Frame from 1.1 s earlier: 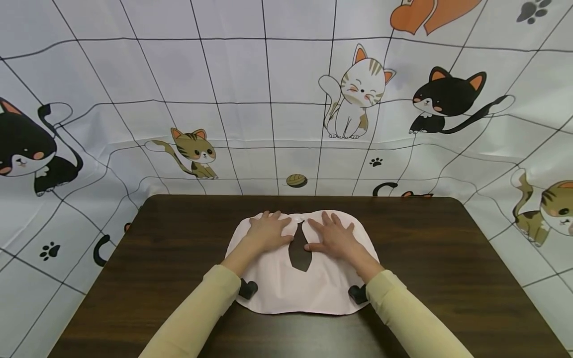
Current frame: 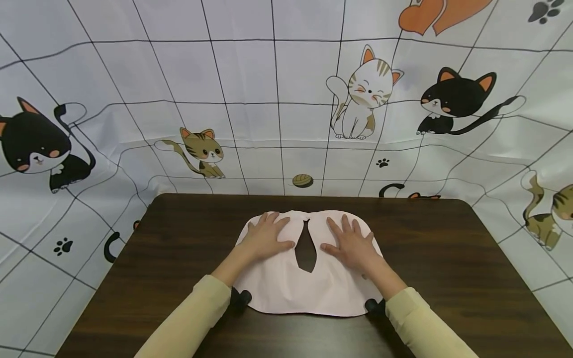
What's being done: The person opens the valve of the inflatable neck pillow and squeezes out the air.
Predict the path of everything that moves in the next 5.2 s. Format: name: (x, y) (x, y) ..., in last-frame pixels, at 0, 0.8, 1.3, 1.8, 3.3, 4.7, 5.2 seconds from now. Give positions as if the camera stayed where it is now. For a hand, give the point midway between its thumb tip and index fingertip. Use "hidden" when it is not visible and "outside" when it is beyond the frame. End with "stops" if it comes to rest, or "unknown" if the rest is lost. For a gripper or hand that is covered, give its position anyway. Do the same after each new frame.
left hand: (289, 230) (288, 232) (288, 232) (290, 232) (285, 234) (283, 274) (284, 276)

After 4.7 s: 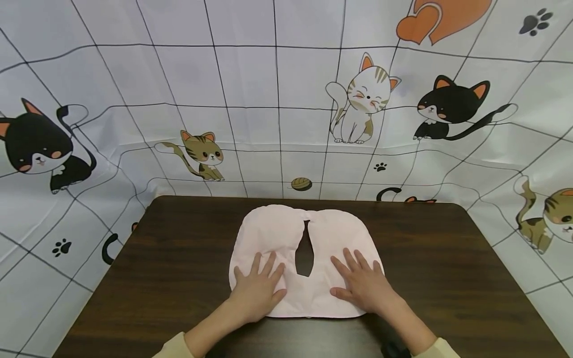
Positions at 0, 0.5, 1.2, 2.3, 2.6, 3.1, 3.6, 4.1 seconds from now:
left hand: (282, 277) (283, 278) (299, 300) (299, 310) (301, 312) (260, 247) (229, 243) (231, 255)
right hand: (328, 273) (330, 275) (309, 305) (304, 321) (304, 318) (346, 263) (384, 256) (374, 266)

